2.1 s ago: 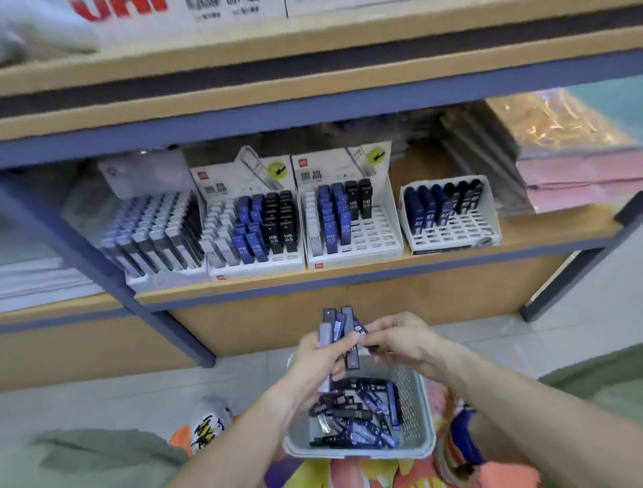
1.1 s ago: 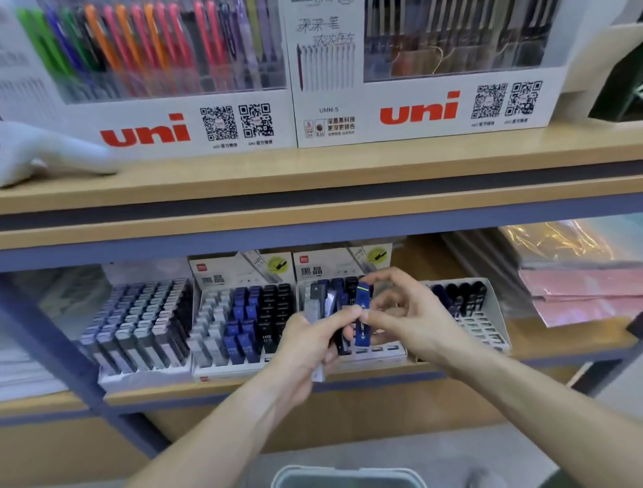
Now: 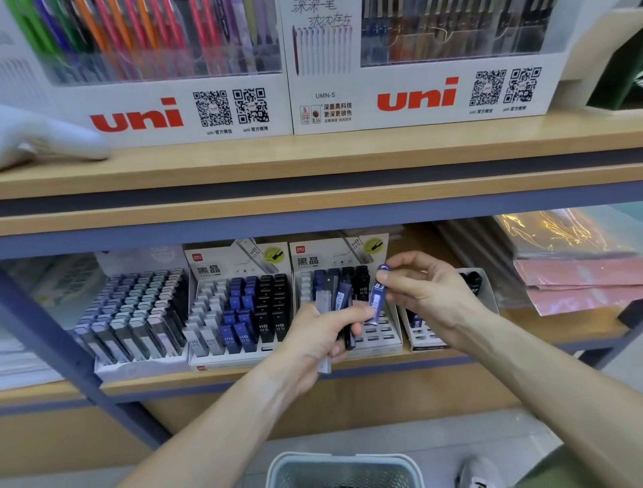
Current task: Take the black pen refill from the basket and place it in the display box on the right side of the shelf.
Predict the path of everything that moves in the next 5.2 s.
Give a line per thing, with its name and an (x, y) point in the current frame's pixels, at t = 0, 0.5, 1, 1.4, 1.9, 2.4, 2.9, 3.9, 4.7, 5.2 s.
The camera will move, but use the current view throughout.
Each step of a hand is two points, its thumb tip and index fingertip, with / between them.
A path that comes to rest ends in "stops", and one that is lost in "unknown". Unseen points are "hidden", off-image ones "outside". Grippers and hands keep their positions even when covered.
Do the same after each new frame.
dark blue rounded refill case: (378, 295) (435, 289) (449, 299) (434, 303) (435, 306) (435, 300) hidden hidden hidden hidden
black HB refill case: (348, 330) (361, 336) (392, 329) (398, 327) (401, 327) (398, 331) (373, 296) (354, 274) (259, 335) (261, 331)
black HB refill case: hidden hidden hidden hidden hidden hidden hidden (322, 357) (240, 390) (250, 386)
blue HB refill case: (342, 298) (362, 307) (380, 316) (381, 319) (382, 318) (374, 321) (355, 333) (315, 357) (231, 381) (242, 382)
light gray HB refill case: (323, 327) (338, 348) (363, 346) (367, 348) (370, 349) (362, 354) (331, 349) (308, 384) (228, 424) (233, 418)
black HB refill case: (329, 286) (345, 295) (360, 303) (371, 308) (372, 309) (362, 311) (342, 320) (302, 337) (218, 376) (227, 371)
left hand: (369, 309)/(368, 311) (375, 314)/(387, 325) (402, 329)/(401, 334) (404, 328)/(393, 334) (408, 331)/(400, 340) (405, 332)/(390, 332) (367, 314)/(367, 320) (326, 340)/(327, 345) (242, 374)/(239, 382) (247, 368)/(252, 371)
right hand: (380, 276)/(385, 266) (439, 280)/(441, 265) (456, 295)/(453, 286) (442, 303)/(438, 295) (439, 305)/(435, 301) (443, 299)/(443, 284) (398, 306)/(399, 296) (363, 266)/(362, 255) (264, 323)/(257, 312) (265, 319)/(254, 313)

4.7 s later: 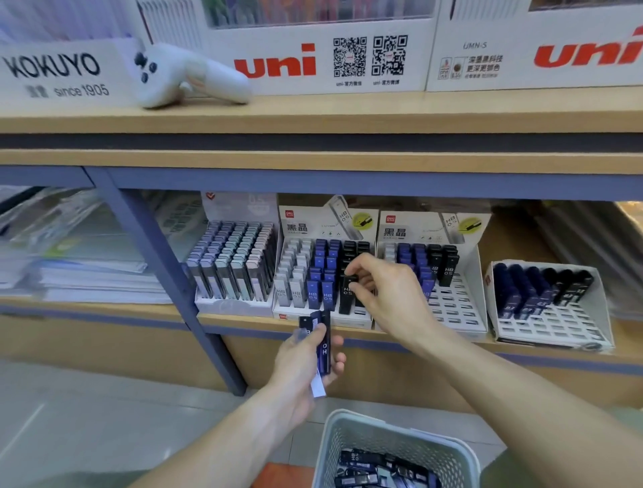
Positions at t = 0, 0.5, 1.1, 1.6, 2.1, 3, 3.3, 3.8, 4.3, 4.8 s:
black HB refill case: (325, 342) (335, 340) (354, 329) (372, 316) (381, 304) (360, 296) (365, 294) stops
blue HB refill case: (316, 332) (328, 335) (342, 329) (322, 315) (325, 329) (340, 313) (363, 310) (414, 292) (419, 298) (439, 314)
light gray HB refill case: (312, 369) (318, 365) (328, 359) (315, 346) (320, 354) (310, 345) (327, 339) (368, 338) (375, 328) (384, 331)
black HB refill case: (305, 325) (315, 322) (329, 313) (310, 304) (310, 305) (309, 307) (325, 300) (373, 301) (371, 288) (387, 291)
left hand: (327, 328)/(324, 335) (334, 323)/(336, 327) (350, 311)/(358, 315) (350, 308)/(340, 315) (327, 305)/(343, 321) (341, 309)/(343, 313) (364, 303)/(363, 307) (401, 303)/(409, 306) (421, 310)/(409, 289) (428, 312)/(421, 302)
right hand: (353, 285)/(348, 273) (352, 281)/(342, 274) (353, 300)/(355, 290) (393, 314)/(397, 309) (378, 306)/(371, 268) (365, 285)/(361, 278) (374, 287)/(375, 276) (433, 274)/(425, 254) (448, 292)/(454, 282) (435, 317)/(434, 295)

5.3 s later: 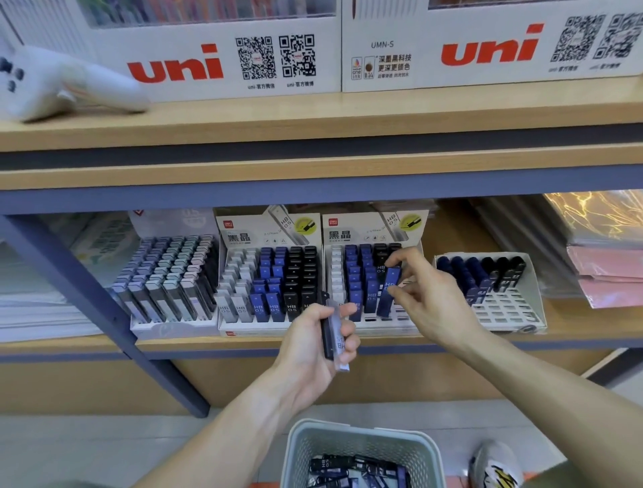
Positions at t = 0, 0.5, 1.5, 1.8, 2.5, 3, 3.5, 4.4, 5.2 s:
blue HB refill case: (388, 291) (374, 298) hidden hidden (373, 302) stops
light gray HB refill case: (338, 335) (343, 327) (377, 317) (383, 302) (380, 344) (431, 278) (416, 259) (409, 255) hidden
black HB refill case: (327, 327) (330, 325) (355, 325) (338, 314) (339, 324) (356, 321) (376, 313) (373, 306) (394, 278)
left hand: (332, 311)/(357, 312) (342, 304)/(358, 295) (372, 318)/(393, 322) (366, 315)/(377, 310) (370, 324)/(362, 340) (364, 322)/(388, 321) (381, 320)/(373, 311) (379, 325)/(371, 307) (380, 316)/(375, 304)
right hand: (393, 287)/(390, 264) (376, 295)/(374, 279) (386, 302)/(386, 277) (405, 292)/(409, 282) (378, 352)/(363, 309) (435, 270)/(444, 253) (424, 254)/(427, 248) (423, 248)/(413, 242) (401, 261)/(401, 247)

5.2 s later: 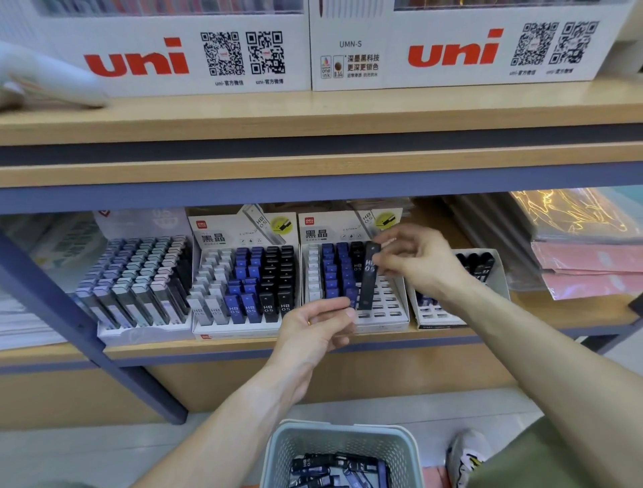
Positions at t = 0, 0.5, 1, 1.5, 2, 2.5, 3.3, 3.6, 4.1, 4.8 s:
black HB refill case: (369, 276) (369, 261) (360, 274) stops
left hand: (355, 314)/(351, 303) (345, 325)/(346, 316) (343, 324)/(345, 315) (336, 348)/(343, 340) outside/(324, 466) outside/(306, 440) outside/(326, 463) outside/(321, 479) outside/(323, 481) (357, 361)/(357, 377)
right hand: (375, 259)/(375, 245) (377, 258)/(373, 250) (368, 271)/(360, 261) (380, 315)/(378, 305) outside/(356, 474) outside/(345, 474) outside/(344, 475) outside outside/(335, 471) (365, 338)/(372, 321)

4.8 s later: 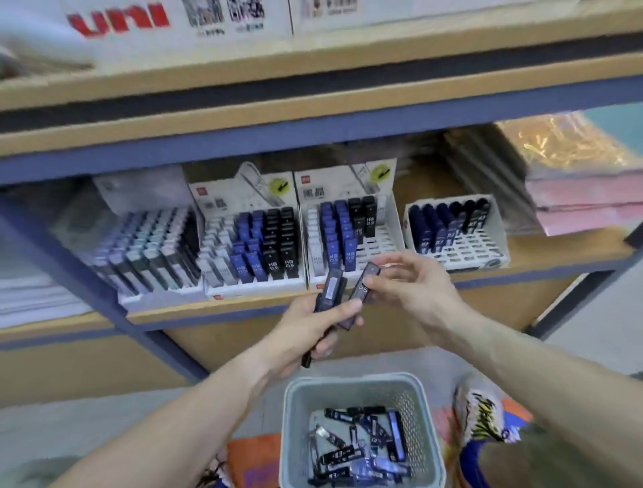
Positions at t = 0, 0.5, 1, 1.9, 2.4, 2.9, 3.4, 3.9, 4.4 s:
black HB refill case: (359, 296) (373, 234) (380, 218) (369, 226) (371, 225) hidden hidden hidden hidden
black HB refill case: (331, 292) (323, 253) (345, 244) (345, 252) (353, 253) (354, 251) (364, 235) (372, 222) (365, 221)
black HB refill case: hidden hidden hidden (331, 297) (326, 296) (324, 291) (315, 281) (312, 282) (335, 293)
dark blue rounded refill case: hidden hidden hidden (340, 287) (337, 288) (335, 262) (321, 252) (320, 267) (344, 278)
left hand: (358, 302)/(360, 318) (353, 254)/(345, 268) (366, 254)/(358, 261) (358, 254)/(361, 262) (360, 257)/(361, 263) (362, 259)/(359, 265) (353, 245)/(347, 247) (339, 236)/(341, 251) (343, 257)/(357, 264)
right hand: (364, 282)/(371, 267) (382, 221)/(386, 206) (385, 212)/(382, 203) (375, 223)/(362, 208) (393, 224)/(375, 219) (364, 226)/(361, 219) (378, 220)/(372, 216) (375, 230)/(364, 187) (368, 225)/(360, 200)

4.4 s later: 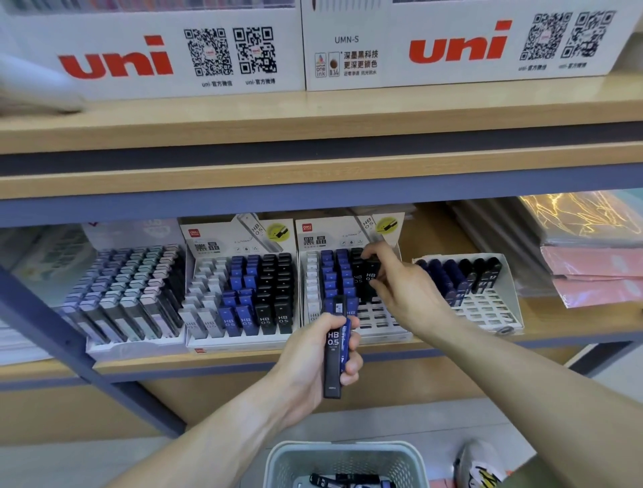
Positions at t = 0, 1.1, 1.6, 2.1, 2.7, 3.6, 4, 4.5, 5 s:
black HB refill case: (333, 360) (349, 327) (389, 277) (376, 285) (380, 280) stops
dark blue rounded refill case: (345, 344) (337, 337) (339, 339) (342, 336) (367, 310) (422, 290) (484, 271) (474, 290) (465, 295)
black HB refill case: (340, 310) (333, 305) (337, 302) (336, 310) (331, 314) (351, 316) (371, 310) (390, 319) (390, 321)
left hand: (344, 321)/(360, 327) (360, 310)/(362, 325) (343, 316)/(358, 325) (344, 320)/(364, 320) (356, 318)/(359, 312) (347, 308)/(382, 318) (373, 306)/(399, 310) (390, 318)/(398, 321) (389, 320)/(399, 320)
right hand: (373, 281)/(365, 254) (358, 303)/(359, 293) (397, 268)/(397, 261) (388, 280)/(378, 267) (378, 287)/(381, 281) (419, 293)/(397, 277) (482, 276)/(477, 260) (482, 286)/(480, 272) (472, 293)/(471, 282)

